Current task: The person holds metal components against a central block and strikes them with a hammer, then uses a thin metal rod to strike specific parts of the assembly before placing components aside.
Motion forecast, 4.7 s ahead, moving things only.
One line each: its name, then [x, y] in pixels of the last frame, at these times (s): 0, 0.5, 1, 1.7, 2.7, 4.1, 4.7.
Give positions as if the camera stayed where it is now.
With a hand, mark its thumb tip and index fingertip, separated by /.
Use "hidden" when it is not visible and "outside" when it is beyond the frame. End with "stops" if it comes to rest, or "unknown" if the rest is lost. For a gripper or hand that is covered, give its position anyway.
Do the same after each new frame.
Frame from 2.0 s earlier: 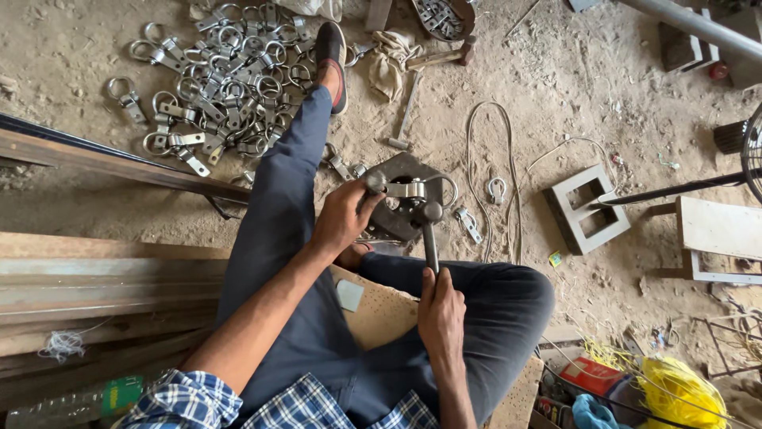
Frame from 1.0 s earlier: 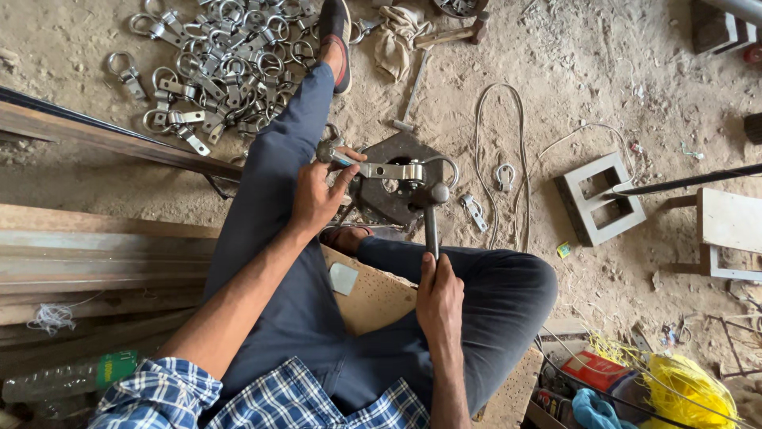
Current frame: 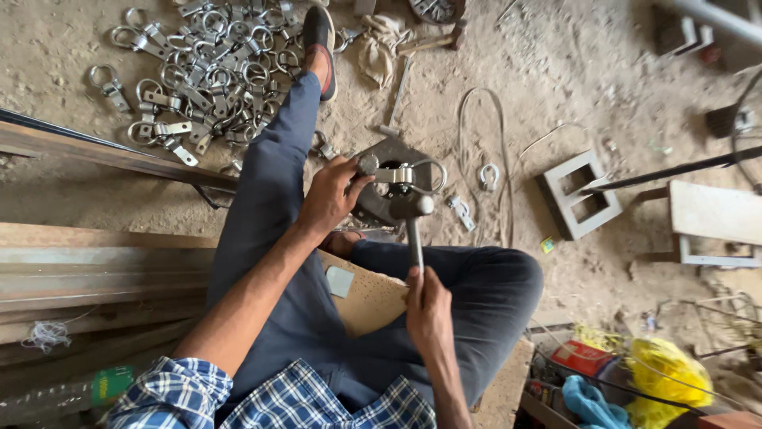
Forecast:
metal-handled hammer: [414, 236] [415, 223] [440, 248] [424, 249] [422, 242] [424, 243] [553, 247]
right hand: [416, 269]/[412, 286] [427, 253]/[426, 251] [437, 282]/[430, 297] [424, 281]/[424, 296] [420, 280]/[423, 289] [425, 277]/[424, 291] [481, 249]/[485, 248]

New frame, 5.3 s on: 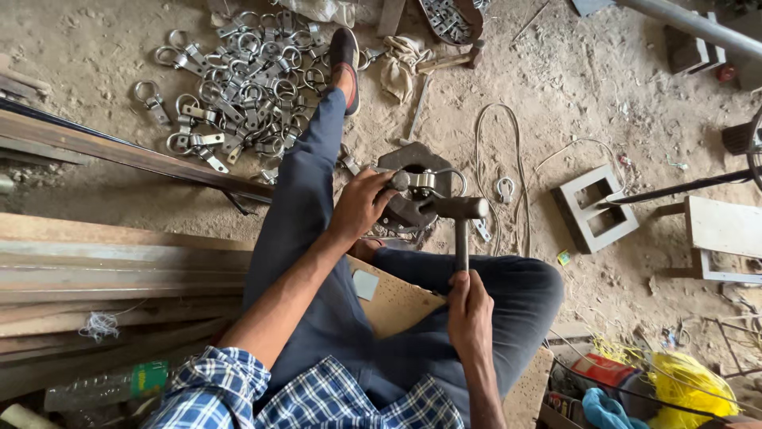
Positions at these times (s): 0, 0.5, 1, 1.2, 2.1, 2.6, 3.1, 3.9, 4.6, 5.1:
metal-handled hammer: [462, 238] [507, 206] [468, 205] [469, 207] [465, 207] [467, 209] [462, 207] [456, 216] stops
steel punch rod: [394, 185] [335, 157] [344, 165] [344, 164] [348, 168] [342, 169] [342, 161] [344, 163] [334, 152] [353, 175]
left hand: [397, 191]/[396, 172] [343, 171]/[362, 170] [346, 172]/[354, 183] [347, 170]/[355, 181] [349, 173]/[359, 181] [344, 175]/[350, 172] [344, 168]/[353, 169] [347, 168]/[351, 163] [338, 156]/[348, 164] [365, 180]/[365, 171]
right hand: [462, 272]/[452, 283] [474, 219]/[479, 225] [443, 235]/[447, 221] [442, 230]/[450, 221] [432, 229]/[447, 222] [432, 228]/[446, 224] [429, 225]/[444, 221] [433, 225]/[446, 211] [433, 225]/[442, 215] [433, 225]/[440, 219]

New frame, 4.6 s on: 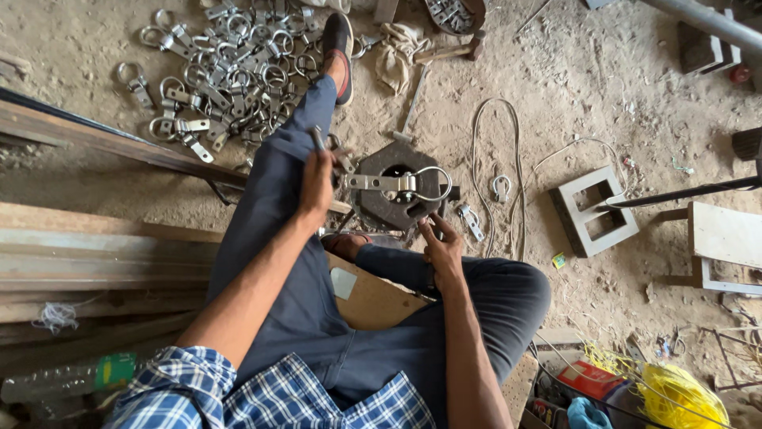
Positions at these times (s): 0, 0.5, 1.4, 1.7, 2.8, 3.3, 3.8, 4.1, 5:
metal-handled hammer: [441, 214] [441, 214] [441, 214] [451, 208] [402, 203] [410, 191] [439, 240] [452, 246] [456, 247]
steel punch rod: [319, 143] [335, 167] [354, 170] [362, 169] [362, 172] [357, 156] [361, 167] [342, 163] [346, 162]
left hand: [322, 148]/[334, 157] [347, 173]/[348, 164] [369, 179]/[365, 171] [374, 177]/[368, 173] [374, 180]/[369, 174] [370, 169]/[365, 165] [371, 174]/[367, 168] [360, 175]/[357, 162] [362, 170]/[361, 161]
right hand: [420, 223]/[431, 213] [419, 223]/[428, 217] [418, 225]/[439, 211] [444, 223]/[466, 217] [411, 236]/[411, 236] [410, 242]/[423, 233] [441, 268]/[422, 269] [451, 270]/[431, 268] [454, 269]/[432, 267]

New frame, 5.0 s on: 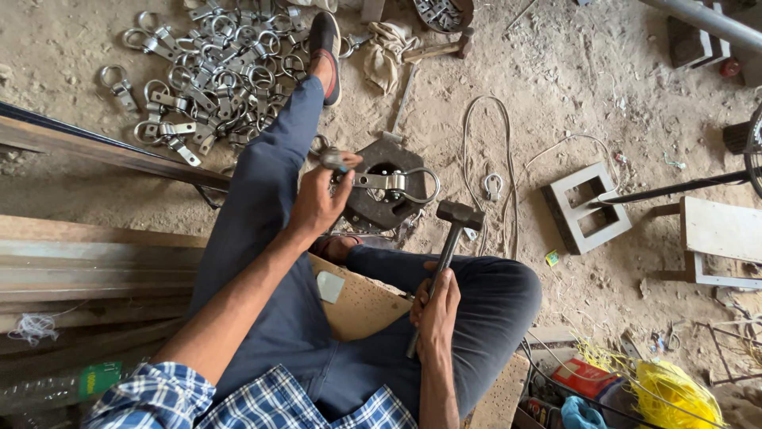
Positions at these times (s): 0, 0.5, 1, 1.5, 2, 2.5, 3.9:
metal-handled hammer: [449, 248] [445, 245] [411, 222] [389, 201] [425, 198] [443, 226] [421, 212]
steel punch rod: [337, 163] [354, 170] stops
left hand: [354, 171]/[353, 162] [362, 177]/[362, 173] [365, 179]/[360, 174] [364, 176]/[360, 171] [361, 176]/[359, 172] [363, 178]/[357, 174] [361, 180]/[354, 177]
right hand: [448, 270]/[426, 268] [447, 271]/[424, 268] [409, 258]/[410, 256] [392, 242]/[403, 232] [407, 237]/[415, 239] [432, 253]/[432, 246] [414, 240]/[418, 242]

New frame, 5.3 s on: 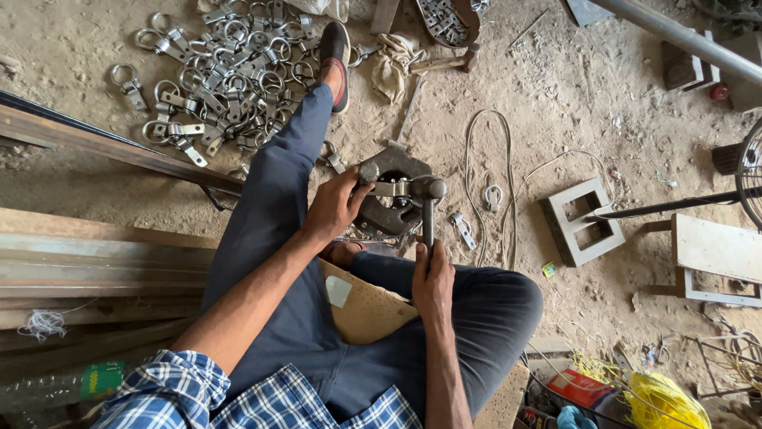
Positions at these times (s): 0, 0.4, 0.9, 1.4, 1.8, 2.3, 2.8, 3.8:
metal-handled hammer: [427, 217] [428, 217] [431, 215] [456, 226] [457, 232] [461, 188] [441, 194] [439, 209]
steel punch rod: [364, 178] [364, 177] [361, 174] [343, 169] [335, 161] [333, 164] [334, 163] [316, 155]
left hand: [372, 184]/[364, 181] [369, 182]/[368, 177] [368, 182]/[370, 175] [357, 175]/[361, 174] [353, 172]/[358, 171] [350, 174]/[355, 172] [349, 172]/[355, 170] [334, 165]/[338, 160]
right hand: [421, 245]/[423, 242] [421, 245]/[422, 244] [428, 240]/[418, 239] [435, 242]/[431, 243] [435, 245]/[432, 244] [439, 198]/[443, 204] [427, 210]/[428, 220] [415, 223]/[424, 229]

